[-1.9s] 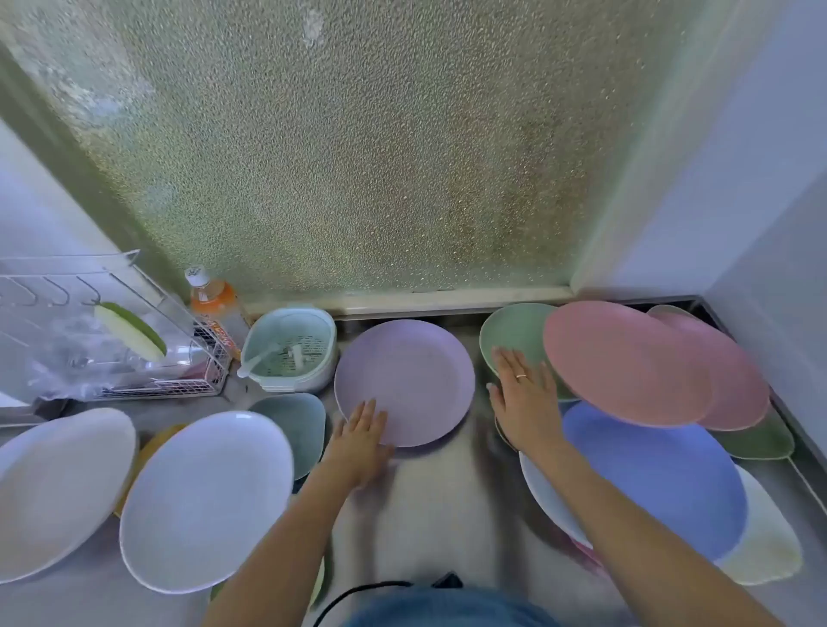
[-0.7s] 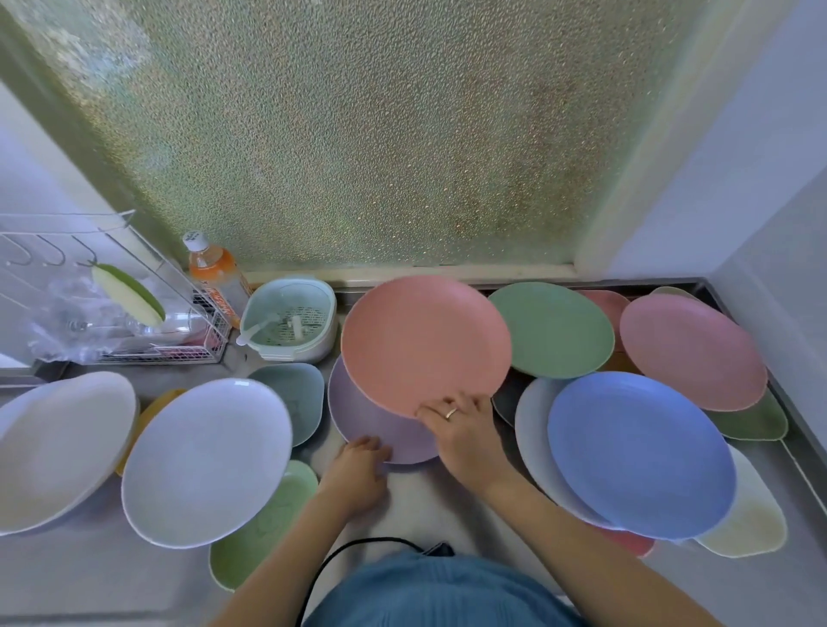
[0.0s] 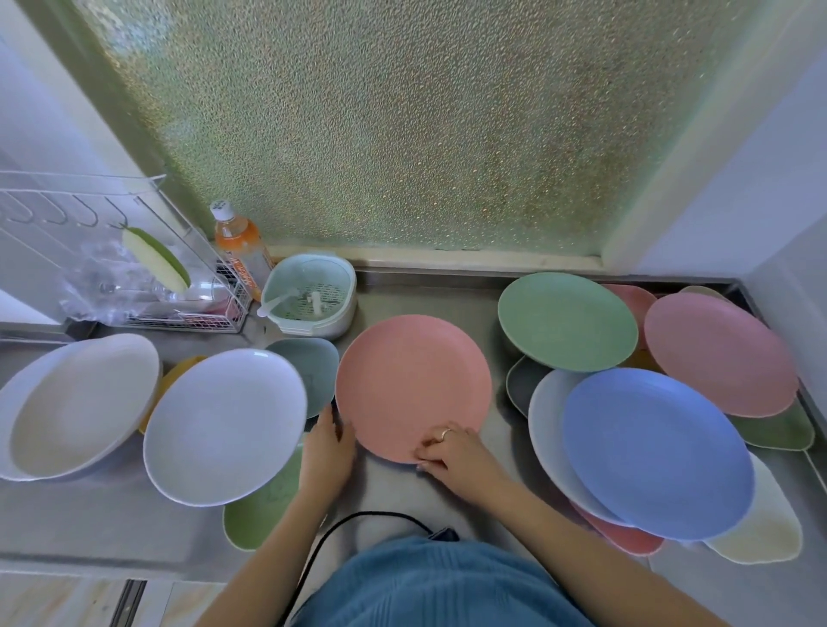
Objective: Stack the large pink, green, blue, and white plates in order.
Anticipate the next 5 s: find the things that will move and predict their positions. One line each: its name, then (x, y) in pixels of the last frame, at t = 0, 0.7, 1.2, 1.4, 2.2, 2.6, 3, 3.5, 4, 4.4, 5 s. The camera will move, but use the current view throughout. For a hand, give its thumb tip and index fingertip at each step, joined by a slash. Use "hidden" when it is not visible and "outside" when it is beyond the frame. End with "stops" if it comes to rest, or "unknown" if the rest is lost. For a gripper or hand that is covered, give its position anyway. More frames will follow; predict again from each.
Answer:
large salmon-pink plate: (413, 387) (431, 393) (432, 396) (432, 396) (432, 396) (432, 396) (432, 396) (432, 396) (432, 396) (432, 396) hidden
large green plate: (567, 322) (567, 322) (509, 316) (436, 358) (435, 392) (434, 391) (434, 391) (434, 391) (434, 391) (434, 391) hidden
large pink plate: (720, 354) (720, 354) (720, 354) (720, 354) (720, 354) (720, 354) (720, 354) (740, 349) (747, 339) (566, 311) (432, 388)
left hand: (350, 419)/(345, 407) (367, 424)/(365, 397) (369, 423)/(360, 382) (368, 421)/(361, 378) (374, 426)/(363, 377) (437, 391)/(425, 360) (585, 419)/(574, 399) (569, 410)/(557, 410) (560, 407)/(553, 399) (478, 342)/(481, 359) (373, 417)/(362, 400)
right hand: (416, 461)/(413, 450) (570, 391)/(569, 356) (519, 385)/(505, 377) (470, 419)/(452, 416) (459, 458)/(452, 466) (547, 395)/(537, 383) (709, 388)/(710, 375) (718, 402)/(702, 401) (743, 385)/(739, 395) (594, 385)/(574, 370) (468, 448)/(447, 435)

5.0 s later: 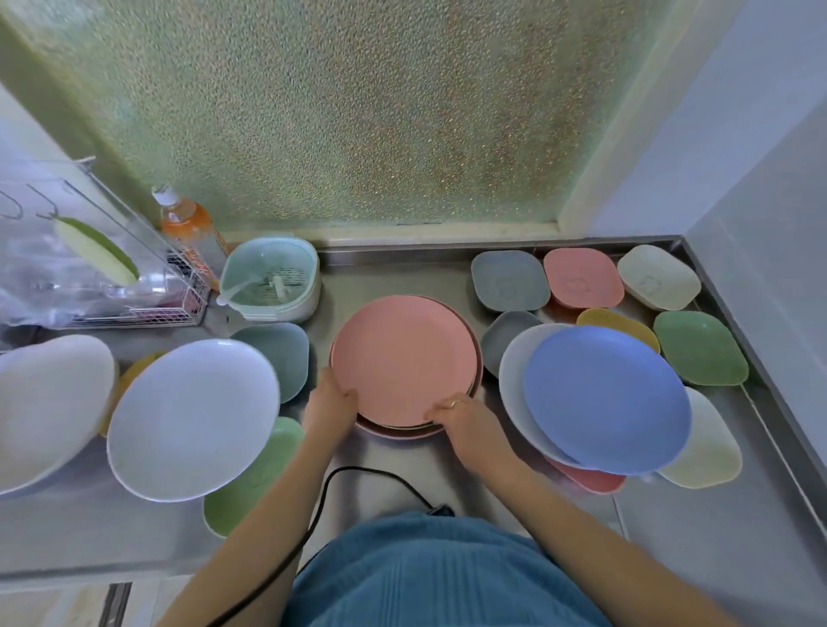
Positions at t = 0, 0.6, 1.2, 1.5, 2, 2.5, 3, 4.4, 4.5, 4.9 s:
large blue plate: (606, 399) (606, 399) (604, 400) (541, 352) (399, 352) (397, 364) (397, 365) (389, 375) stops
large beige plate: (41, 412) (41, 412) (41, 412) (41, 412) (41, 412) (41, 412) (41, 412) (36, 383) (52, 365) (164, 344)
left hand: (348, 394)/(335, 379) (348, 395)/(330, 371) (349, 398)/(332, 376) (349, 396)/(330, 371) (323, 353)/(332, 364) (336, 369)/(344, 341) (338, 366)/(344, 348) (71, 403)/(74, 388) (91, 389)/(98, 376) (201, 387)/(209, 389)
right hand: (443, 414)/(422, 404) (447, 403)/(435, 378) (538, 431)/(536, 410) (498, 395)/(493, 383) (412, 442)/(383, 416) (405, 422)/(376, 401) (403, 423)/(379, 405) (341, 421)/(330, 402) (339, 416)/(326, 394) (348, 369)/(349, 349)

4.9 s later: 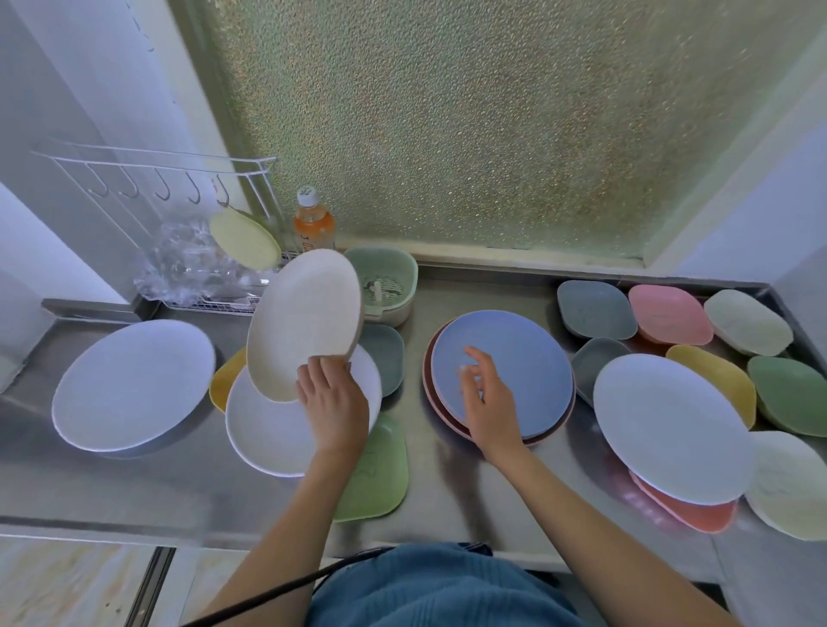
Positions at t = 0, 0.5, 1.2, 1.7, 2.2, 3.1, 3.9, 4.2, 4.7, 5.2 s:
large beige plate: (304, 324) (460, 335) (501, 373) (501, 374) (500, 374) hidden hidden hidden hidden hidden
large white plate: (672, 428) (672, 428) (672, 428) (672, 428) (678, 421) (532, 354) (540, 354) (535, 377) stops
large white plate: (295, 416) (295, 416) (295, 416) (295, 416) (295, 416) (295, 416) (295, 416) (304, 401) (344, 382) (462, 365)
left hand: (331, 367)/(339, 370) (447, 406)/(459, 404) (438, 378)/(433, 341) (437, 379)/(425, 343) (438, 382)/(429, 343) (453, 354)/(443, 336) (409, 381)/(403, 353) (367, 435)/(362, 396) (370, 421)/(383, 394) (426, 391)/(413, 347)
right hand: (463, 368)/(461, 350) (520, 360)/(520, 350) (568, 391)/(591, 370) (577, 390)/(590, 372) (617, 451)/(628, 414) (511, 422)/(485, 399) (460, 429)/(451, 403) (418, 426)/(401, 403) (405, 350)/(405, 368) (536, 364)/(527, 370)

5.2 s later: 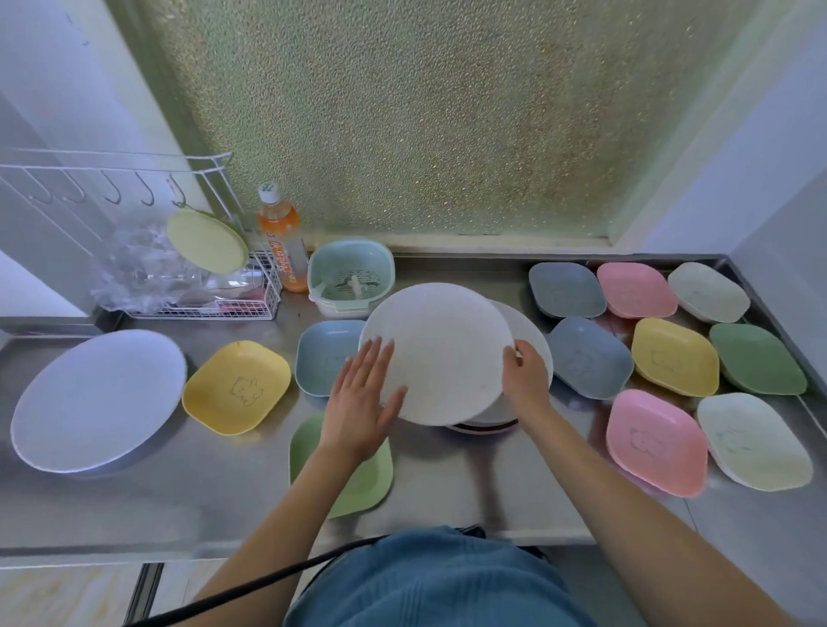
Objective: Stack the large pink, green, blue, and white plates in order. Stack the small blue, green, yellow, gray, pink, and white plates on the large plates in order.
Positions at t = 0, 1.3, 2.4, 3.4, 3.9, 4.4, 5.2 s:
large white plate: (438, 353) (480, 357) (483, 358) (483, 358) hidden hidden hidden
large white plate: (98, 399) (98, 399) (102, 388) (274, 368) (474, 347) (482, 350) (481, 349)
left hand: (404, 382)/(389, 339) (418, 360)/(411, 335) (123, 447)/(128, 401) (194, 360)/(196, 357) (399, 343)/(404, 325) (414, 351)/(405, 325) (377, 397)/(361, 388)
right hand: (511, 346)/(503, 353) (539, 362)/(556, 336) (181, 421)/(157, 421) (329, 324)/(329, 357) (538, 312)/(534, 320) (539, 324)/(541, 322) (542, 328)/(539, 326)

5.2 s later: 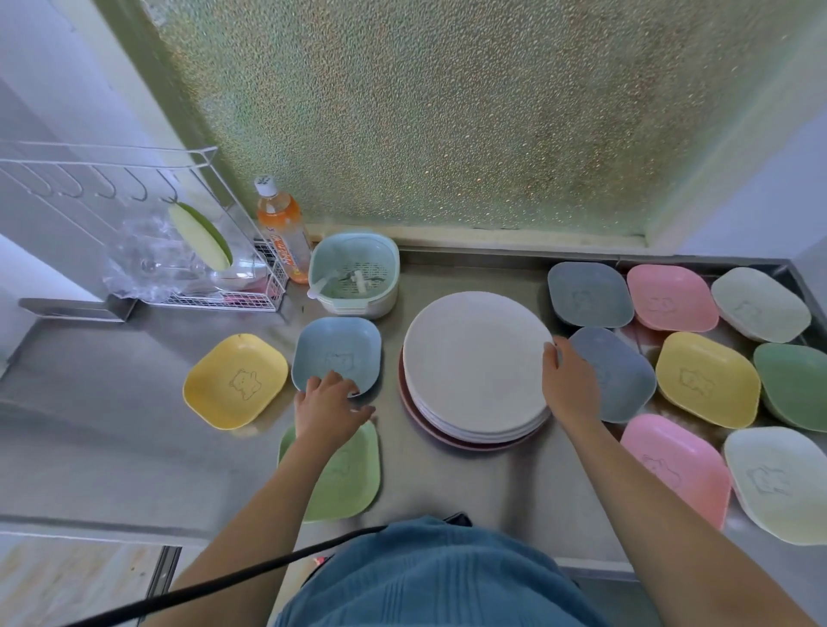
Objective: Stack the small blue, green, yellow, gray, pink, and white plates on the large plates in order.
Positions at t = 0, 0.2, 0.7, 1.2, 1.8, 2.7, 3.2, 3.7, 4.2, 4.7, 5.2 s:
small blue square plate: (337, 354) (337, 354) (418, 322) (484, 353) (480, 356) (480, 356) (480, 356) hidden hidden hidden hidden
small green square plate: (332, 468) (332, 468) (332, 468) (332, 468) (332, 468) (355, 381) (472, 351) (496, 364) (480, 358) stops
left hand: (370, 402)/(356, 390) (362, 392)/(365, 383) (430, 358)/(438, 358) (502, 401)/(501, 394) (346, 395)/(356, 371) (324, 328)/(327, 325) (435, 320)/(427, 317) (448, 339)/(445, 314) (433, 338)/(431, 315) (333, 360)/(327, 337) (269, 406)/(275, 396)
right hand: (551, 342)/(550, 338) (551, 344)/(551, 342) (552, 346)/(552, 346) (550, 344)/(545, 346) (552, 346)/(549, 345) (551, 346)/(549, 343) (552, 347)/(546, 345) (556, 347)/(542, 356) (535, 340)/(551, 336) (535, 341)/(550, 328) (535, 340)/(549, 328)

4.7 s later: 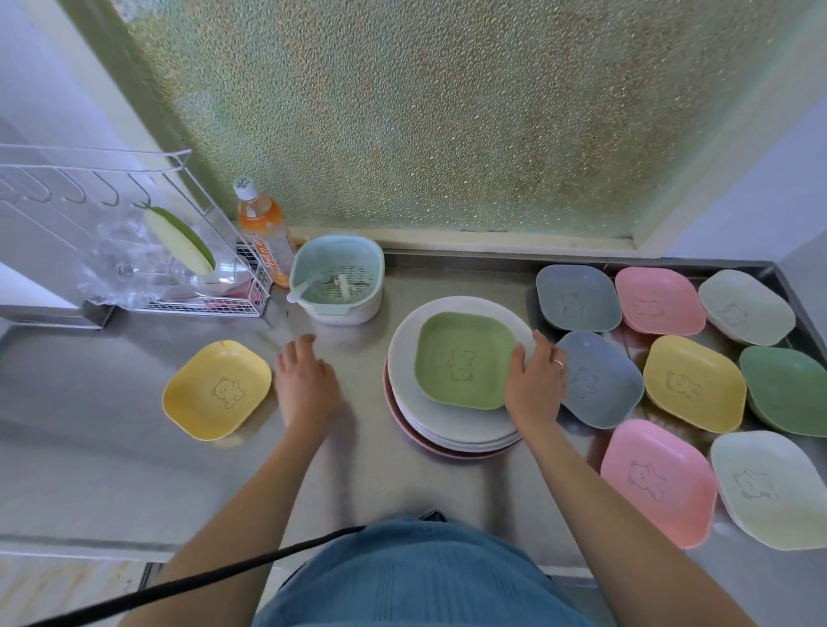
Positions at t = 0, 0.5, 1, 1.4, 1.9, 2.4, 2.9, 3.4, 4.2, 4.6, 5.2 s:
small yellow square plate: (217, 389) (218, 388) (312, 331) (468, 345) (482, 357) (471, 378) (471, 378) hidden hidden hidden hidden
small gray square plate: (601, 379) (601, 379) (601, 379) (601, 379) (596, 374) (595, 373) (483, 348) (468, 361) stops
small pink square plate: (658, 482) (658, 482) (658, 482) (658, 482) (658, 482) (658, 482) (658, 482) (658, 482) (658, 482) (633, 454) (506, 339)
left hand: (317, 368)/(311, 345) (251, 416)/(258, 405) (325, 364)/(332, 354) (456, 393)/(472, 390) (472, 409)/(479, 407) (398, 367)/(400, 349) (395, 374)/(400, 355) (415, 372)/(410, 344) (395, 379)/(394, 364) stops
right hand: (522, 347)/(538, 334) (522, 346)/(537, 334) (522, 346)/(537, 334) (520, 347)/(537, 335) (580, 394)/(577, 384) (589, 415)/(573, 399) (503, 400)/(479, 386) (482, 408)/(467, 399) (586, 452)/(614, 431) (575, 441)/(586, 422) (503, 384)/(485, 361)

